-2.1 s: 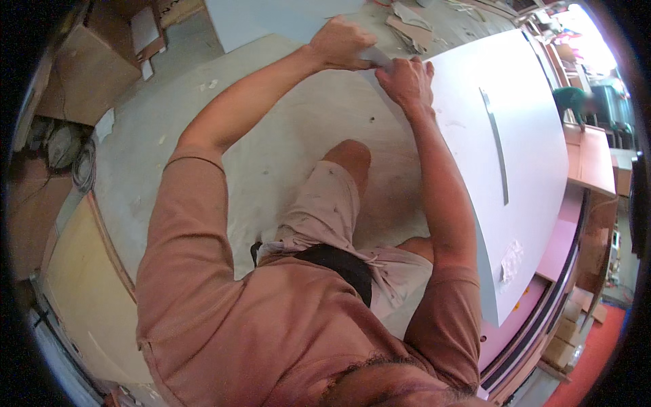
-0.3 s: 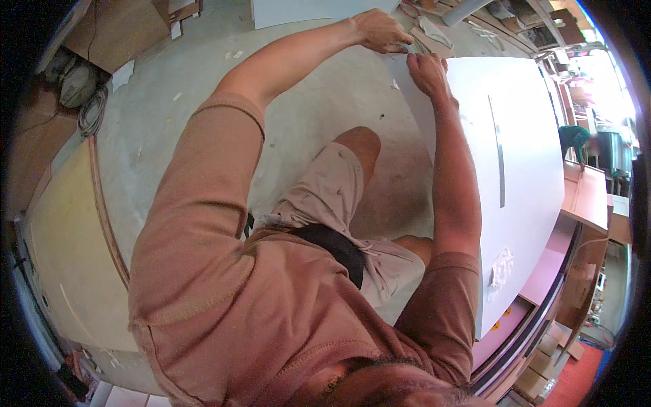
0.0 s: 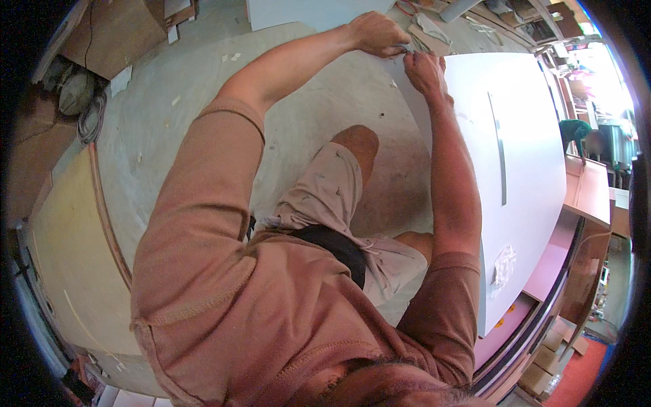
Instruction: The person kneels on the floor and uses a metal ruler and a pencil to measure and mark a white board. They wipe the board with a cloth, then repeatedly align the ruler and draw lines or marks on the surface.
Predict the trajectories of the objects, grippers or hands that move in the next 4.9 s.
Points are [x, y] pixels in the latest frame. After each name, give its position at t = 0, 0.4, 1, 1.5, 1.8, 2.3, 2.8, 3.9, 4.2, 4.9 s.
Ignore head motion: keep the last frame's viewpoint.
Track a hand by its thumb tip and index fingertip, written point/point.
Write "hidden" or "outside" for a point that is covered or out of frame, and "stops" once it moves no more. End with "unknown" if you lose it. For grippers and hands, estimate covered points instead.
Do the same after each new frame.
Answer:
white laminate strip with dark brown back: [331, 14] [335, 9] [332, 21] [316, 37] [340, 10] [376, 34] [378, 40] [390, 30] [390, 35] [387, 40]
left hand: [400, 52]/[396, 42] [396, 51]/[402, 40] [388, 53]/[403, 31] [390, 55]/[389, 34] [393, 54]/[396, 30] [394, 72]/[390, 55] [399, 65]/[387, 53] [392, 52]/[399, 58] [394, 59]/[394, 61] [389, 68]/[385, 53]
right hand: [407, 55]/[411, 62] [405, 59]/[412, 62] [399, 67]/[414, 56] [397, 65]/[413, 55] [397, 65]/[414, 56] [403, 73]/[417, 59] stops

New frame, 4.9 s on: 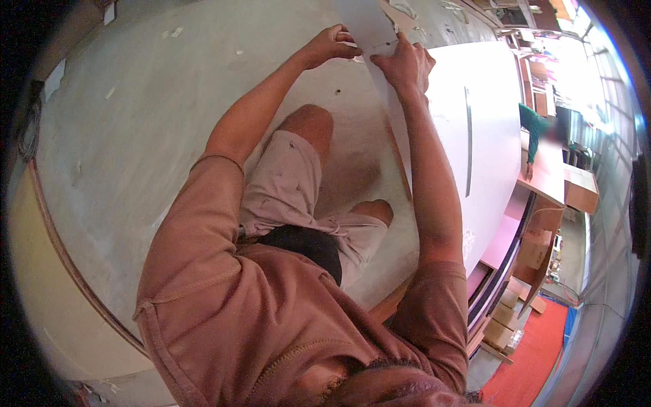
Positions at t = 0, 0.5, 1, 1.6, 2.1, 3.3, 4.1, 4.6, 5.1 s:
white laminate strip with dark brown back: [364, 20] [362, 10] [310, 9] [301, 18] [306, 15] [185, 100] [483, 320] [461, 383] outside
left hand: [363, 53]/[358, 33] [365, 49]/[369, 44] [365, 56]/[359, 52] [365, 50]/[359, 48] [371, 48]/[358, 45] [201, 147]/[204, 140] [464, 182]/[495, 190] [447, 160]/[460, 148] [449, 162]/[458, 148]
right hand: [376, 57]/[395, 39] [374, 60]/[396, 38] [373, 58]/[394, 48] [373, 52]/[392, 46] [372, 51]/[392, 46] [375, 29]/[394, 25] [411, 293]/[415, 280] [413, 357]/[414, 356] [404, 400]/[397, 406]

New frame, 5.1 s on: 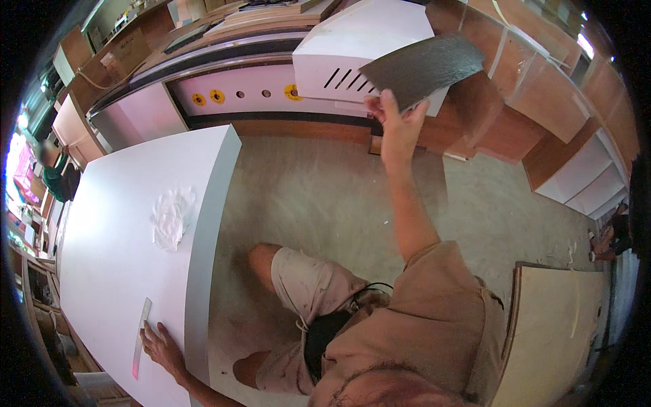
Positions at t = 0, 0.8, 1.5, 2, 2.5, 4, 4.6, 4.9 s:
crumpled white cloth: [173, 218] [173, 218] [174, 218] [142, 240] [201, 366] outside [184, 355] [173, 332]
white laminate strip with dark brown back: [422, 69] [393, 21] [380, 29] [380, 29] hidden hidden hidden hidden
left hand: [158, 326]/[144, 323] [162, 321]/[146, 321] [149, 323]/[138, 325] [134, 330]/[128, 332] [184, 366]/[186, 373] outside [172, 371]/[186, 370] [173, 332]/[187, 337]
right hand: [385, 91]/[402, 83] [386, 29]/[375, 41] [178, 200]/[178, 189] [144, 234]/[143, 228] [142, 331]/[137, 327] [152, 334]/[135, 338] [156, 334]/[137, 337] [148, 330]/[133, 334]

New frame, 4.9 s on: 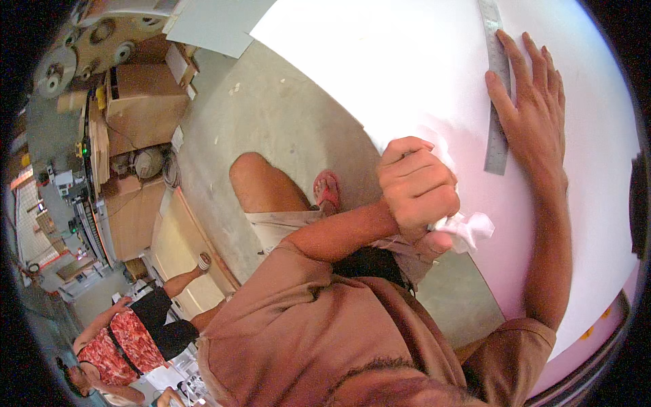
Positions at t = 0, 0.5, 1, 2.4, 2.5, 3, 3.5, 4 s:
crumpled white cloth: [460, 214] [375, 143] [439, 193] [484, 265] [469, 244] [415, 197] [494, 285] [455, 298]
left hand: [449, 255]/[438, 204] [321, 142]/[371, 110] [394, 233]/[423, 179] [469, 362]/[475, 314] [462, 340]/[460, 290] [395, 239]/[410, 160] [459, 378]/[472, 338] [408, 371]/[421, 341]
right hand: [497, 78]/[504, 37] [501, 86]/[523, 49] [514, 87]/[518, 46] [494, 64]/[513, 31] [497, 69]/[516, 35] [490, 61]/[506, 34] [490, 54]/[505, 31] [510, 46]/[510, 34]

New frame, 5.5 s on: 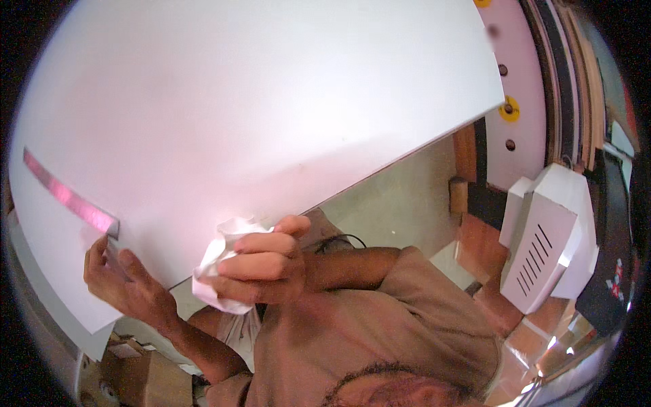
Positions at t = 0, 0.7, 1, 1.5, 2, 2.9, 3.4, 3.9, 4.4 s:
crumpled white cloth: [224, 267] [277, 249] [274, 235] [433, 139] [490, 93] [407, 123] [240, 194] [163, 265] [197, 289]
left hand: [120, 246]/[104, 236] [122, 241]/[102, 236] [123, 235]/[104, 231] [118, 248]/[98, 237] [119, 239]/[100, 229] [95, 292]/[79, 270] [111, 288]/[82, 263] [112, 315]/[92, 307] [211, 248]/[215, 227]
right hand: [219, 280]/[210, 290] [265, 288]/[269, 271] [232, 238]/[232, 228] [412, 135]/[422, 120] [498, 76]/[492, 72] [440, 108]/[420, 79] [276, 164]/[265, 137] [179, 212]/[174, 205] [216, 264]/[213, 236]

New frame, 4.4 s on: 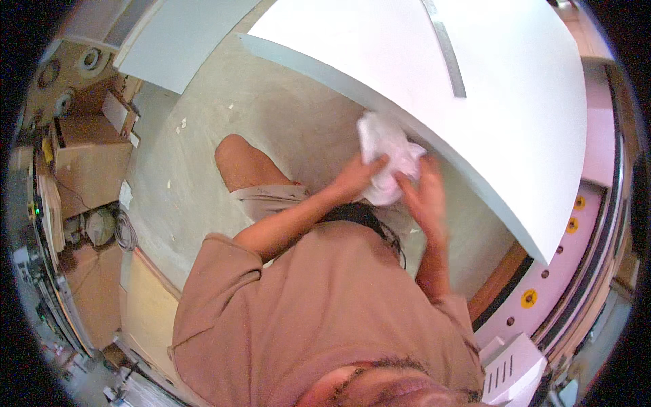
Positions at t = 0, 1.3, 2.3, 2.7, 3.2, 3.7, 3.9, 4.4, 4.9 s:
metal ruler: [445, 43] [445, 43] [441, 30] [479, 64] [483, 71] [464, 69] [454, 67] [456, 81] [449, 73]
crumpled white cloth: [389, 158] [331, 100] outside outside stops
left hand: [388, 160]/[388, 158] [336, 90]/[331, 81] outside [399, 22]/outside [405, 39]/[404, 18] [454, 69]/[454, 49] [452, 70]/[448, 49] [450, 76]/[448, 54] [430, 65]/[430, 59]
right hand: [402, 168]/[412, 158] [503, 109]/[507, 100] [465, 82]/[484, 82] [494, 112]/[505, 109] [483, 87]/[495, 72] [487, 104]/[491, 95] [488, 106]/[490, 94] [489, 109]/[487, 95] [496, 93]/[499, 84]

